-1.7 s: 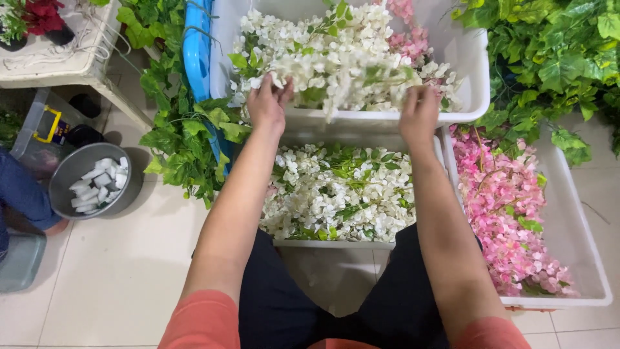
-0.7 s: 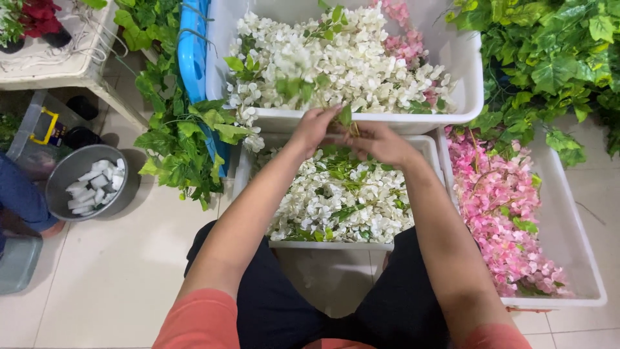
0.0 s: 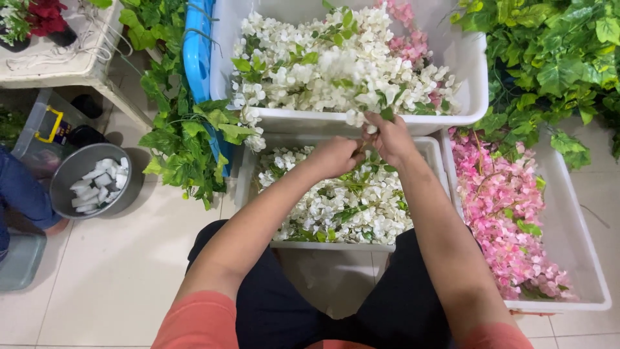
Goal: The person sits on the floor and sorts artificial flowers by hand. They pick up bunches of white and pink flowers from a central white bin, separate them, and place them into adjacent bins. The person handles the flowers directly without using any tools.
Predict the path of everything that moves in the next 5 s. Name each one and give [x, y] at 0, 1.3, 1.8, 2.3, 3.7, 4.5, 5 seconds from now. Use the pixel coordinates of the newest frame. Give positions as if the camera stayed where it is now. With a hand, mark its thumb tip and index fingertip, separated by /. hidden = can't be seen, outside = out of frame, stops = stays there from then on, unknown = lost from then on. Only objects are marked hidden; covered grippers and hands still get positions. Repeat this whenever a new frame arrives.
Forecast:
white artificial flower spray with leafy stem: [358, 87] [383, 113] [389, 112] [359, 108] [382, 124] [360, 113] [355, 123]
left hand: [363, 158]/[352, 159] [378, 153]/[378, 146] [379, 168]/[355, 162] [338, 96]/[355, 105] [373, 160]/[362, 169] [316, 90]/[331, 93] [320, 89]/[336, 94]
right hand: [366, 111]/[369, 116] [408, 97]/[397, 86] [414, 97]/[407, 94] [342, 165]/[347, 172] [407, 85]/[423, 107] [383, 118]/[389, 130] [346, 139]/[363, 156]

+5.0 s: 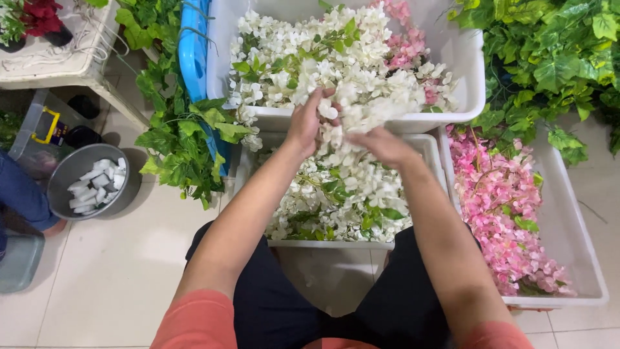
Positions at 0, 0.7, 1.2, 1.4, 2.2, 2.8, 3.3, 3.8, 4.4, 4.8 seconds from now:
white artificial flower spray with leafy stem: [354, 121] [356, 123] [398, 122] [418, 99] [404, 140] [379, 170] [383, 148] [383, 150] [373, 140] [372, 150]
left hand: [318, 87]/[335, 92] [284, 83]/[291, 84] [258, 75]/[276, 73] [306, 93]/[296, 86] [357, 155]/[365, 138] [368, 164]/[370, 167] [373, 182]/[399, 168] [382, 145]/[380, 145] [361, 118]/[371, 120] [365, 133]/[375, 132]
right hand: [345, 137]/[362, 154] [366, 165]/[364, 158] [432, 128]/[416, 100] [463, 86]/[456, 105] [420, 123]/[422, 131] [379, 115]/[362, 116] [393, 103]/[385, 96] [406, 94]/[399, 88] [392, 101]/[379, 100] [436, 83]/[409, 79]

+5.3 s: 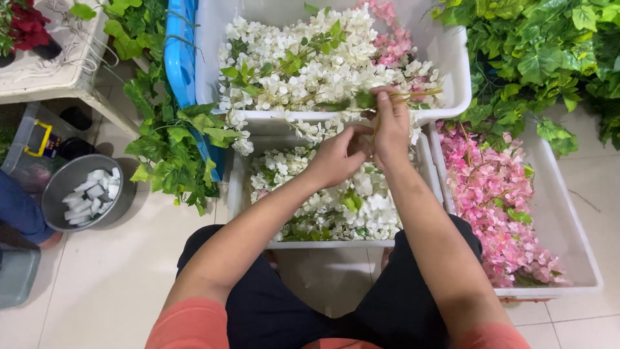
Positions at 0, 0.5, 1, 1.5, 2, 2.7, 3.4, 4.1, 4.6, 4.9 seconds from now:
white artificial flower spray with leafy stem: [368, 160] [358, 165] [361, 171] [359, 170] [359, 175] [360, 175] [357, 175] [360, 177] stops
left hand: [363, 156]/[370, 133] [368, 141]/[371, 147] [370, 153]/[355, 157] [359, 156]/[346, 154] [363, 152]/[368, 129] [367, 149]/[363, 160] [358, 142]/[361, 154] [369, 150]/[368, 166] [371, 156]/[361, 167] [372, 151]/[369, 170]
right hand: [385, 92]/[378, 91] [436, 95]/[411, 100] [428, 92]/[408, 114] [415, 90]/[406, 112] [402, 100]/[381, 117] [408, 95]/[397, 112] [398, 90]/[385, 109] [425, 85]/[408, 118] [421, 88]/[414, 122] [450, 82]/[425, 119]

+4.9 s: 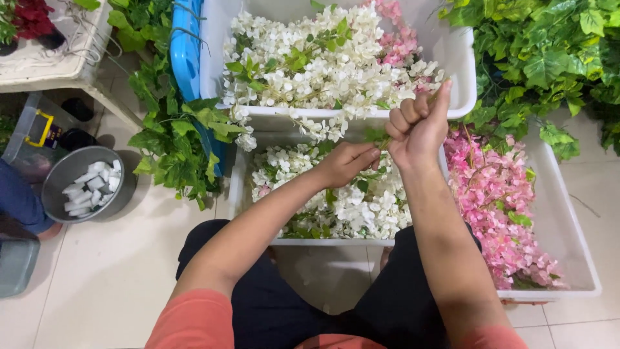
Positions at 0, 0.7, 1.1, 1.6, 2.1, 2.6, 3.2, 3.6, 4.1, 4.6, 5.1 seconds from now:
white artificial flower spray with leafy stem: [362, 179] [359, 178] [356, 178] [365, 181] [364, 178] [365, 176] [314, 140] [338, 107] [398, 142] [389, 143] [391, 144]
left hand: [376, 150]/[372, 169] [375, 146]/[365, 163] [377, 149]/[372, 165] [378, 159]/[374, 175] [378, 152]/[377, 171] [375, 149]/[381, 165] [277, 77]/[298, 79] [305, 89]/[318, 82] [368, 207]/[359, 219] [341, 214]/[334, 200] [329, 212]/[329, 189]
right hand: [456, 81]/[430, 118] [454, 97]/[421, 129] [455, 105]/[416, 133] [442, 91]/[431, 121] [473, 109]/[432, 133] [479, 92]/[447, 112] [308, 163]/[322, 172] [338, 129]/[337, 147] [441, 90]/[419, 100] [440, 90]/[418, 99] [445, 87]/[424, 99]

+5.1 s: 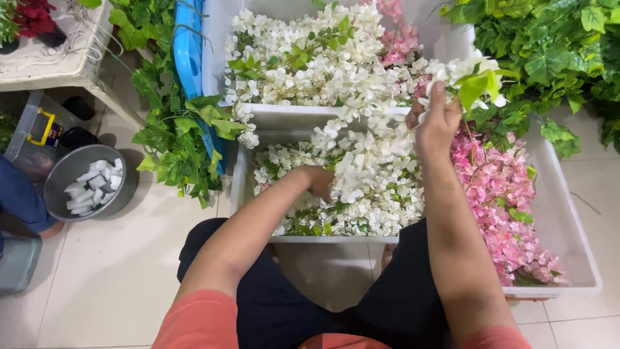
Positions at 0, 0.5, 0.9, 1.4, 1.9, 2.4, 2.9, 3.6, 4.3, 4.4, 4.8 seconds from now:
white artificial flower spray with leafy stem: [392, 141] [367, 130] [380, 136] [382, 136] [358, 143] [378, 133] [372, 135] [373, 130] [345, 127] [342, 136] [342, 135]
left hand: [330, 208]/[330, 186] [351, 160]/[348, 145] [355, 152]/[353, 139] [353, 157]/[348, 169] [341, 192]/[335, 189] [329, 202]/[325, 201] [327, 196]/[324, 198] [324, 192]/[325, 195] [295, 96]/[306, 97] [290, 107]/[298, 106] [313, 117]/[323, 118]
right hand: [448, 83]/[427, 95] [375, 115]/[382, 135] [402, 97]/[400, 111] [451, 82]/[431, 95] [351, 125]/[348, 137] [403, 87]/[397, 88] [407, 91]/[398, 83] [412, 89]/[400, 82] [371, 109]/[362, 106] [367, 111]/[358, 108] [361, 109]/[351, 105]

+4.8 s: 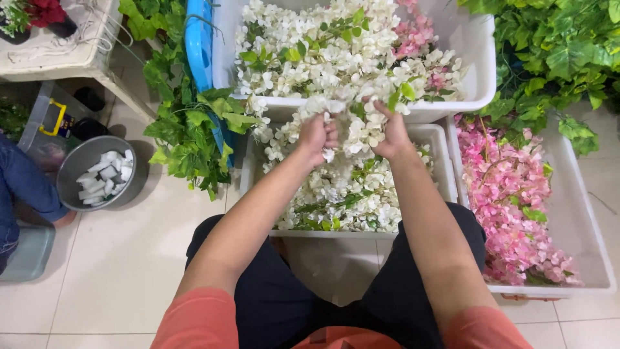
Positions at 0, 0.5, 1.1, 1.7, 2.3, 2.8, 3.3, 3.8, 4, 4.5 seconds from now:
white artificial flower spray with leafy stem: [354, 131] [366, 131] [372, 126] [349, 119] [355, 129] [361, 126] [387, 119] [370, 142] [371, 143] [378, 138]
left hand: [324, 112]/[334, 113] [333, 116]/[337, 122] [328, 144]/[317, 148] [329, 92]/[332, 92] [345, 114]/[347, 115] [359, 119]/[355, 112] [321, 92]/[326, 88] [365, 149]/[368, 140] [339, 121]/[352, 117] [365, 162]/[372, 160]
right hand: [374, 104]/[364, 100] [393, 104]/[387, 102] [381, 108]/[381, 105] [372, 112]/[371, 110] [359, 111]/[365, 121] [366, 107]/[367, 120] [445, 77]/[439, 81] [375, 106]/[377, 101] [369, 105]/[369, 104] [398, 93]/[397, 88]

